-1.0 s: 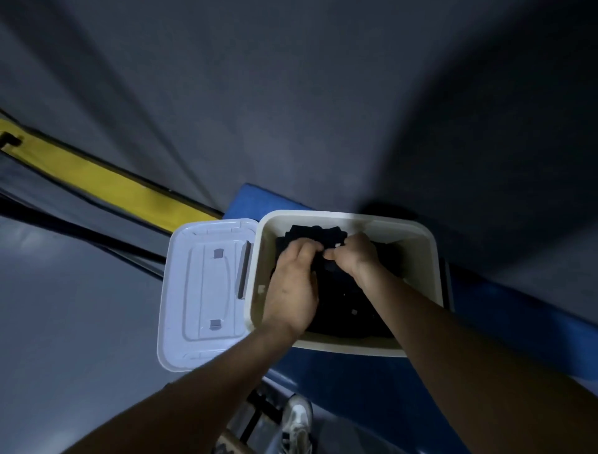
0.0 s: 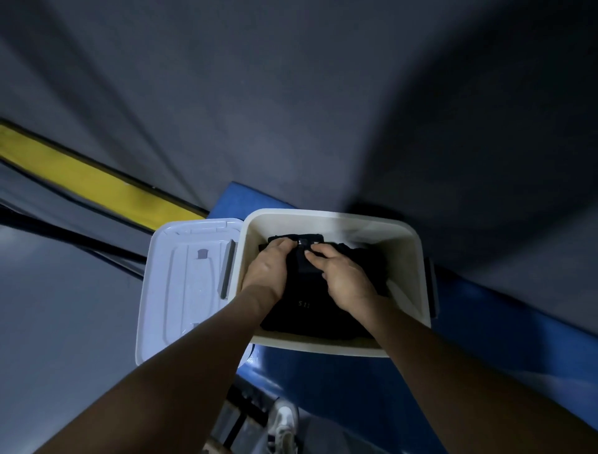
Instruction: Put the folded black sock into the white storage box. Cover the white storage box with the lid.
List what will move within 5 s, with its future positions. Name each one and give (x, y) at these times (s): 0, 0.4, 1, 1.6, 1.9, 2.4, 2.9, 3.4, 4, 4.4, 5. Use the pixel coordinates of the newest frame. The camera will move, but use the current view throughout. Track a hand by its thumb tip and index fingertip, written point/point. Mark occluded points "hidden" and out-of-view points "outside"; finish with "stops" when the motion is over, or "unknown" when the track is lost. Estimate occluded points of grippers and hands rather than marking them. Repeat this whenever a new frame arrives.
folded black sock: (306, 255) (302, 256) (292, 265) (293, 263) (293, 263) (293, 263) hidden hidden hidden hidden hidden
white plastic lid: (192, 290) (192, 290) (192, 290) (190, 297) (204, 285) (167, 308) (211, 286) (329, 275) (320, 275) stops
left hand: (290, 253)/(299, 242) (276, 250)/(294, 224) (258, 277)/(271, 247) (148, 383)/(140, 357) (149, 363)/(137, 355) (84, 369)/(89, 381) (196, 298)/(184, 259) (347, 291)/(332, 248) (355, 300)/(338, 253) stops
right hand: (313, 264)/(300, 248) (321, 272)/(309, 244) (309, 280)/(298, 255) (190, 376)/(182, 352) (201, 362)/(197, 338) (142, 381)/(123, 342) (272, 266)/(277, 257) (422, 262)/(417, 256) (411, 279)/(425, 261) (399, 290)/(419, 279) (408, 290)/(421, 271)

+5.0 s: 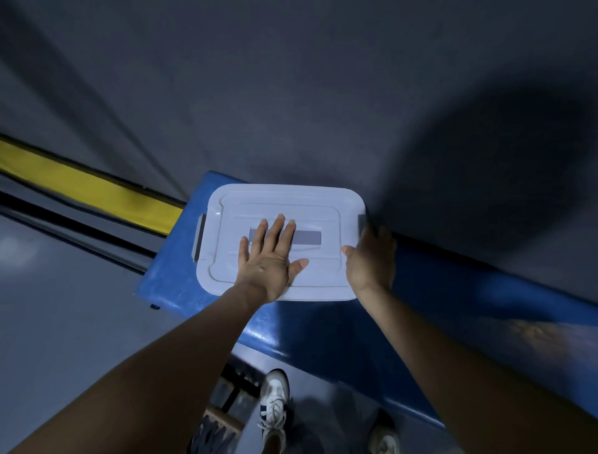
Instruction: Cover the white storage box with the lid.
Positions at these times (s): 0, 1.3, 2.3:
white plastic lid: (282, 241) (285, 241) (260, 207)
white storage box: (282, 249) (286, 250) (260, 217)
left hand: (303, 256)/(290, 218) (257, 272)/(230, 232) (220, 246)/(240, 205)
right hand: (351, 244)/(364, 229) (293, 273)/(299, 233) (293, 274)/(292, 221)

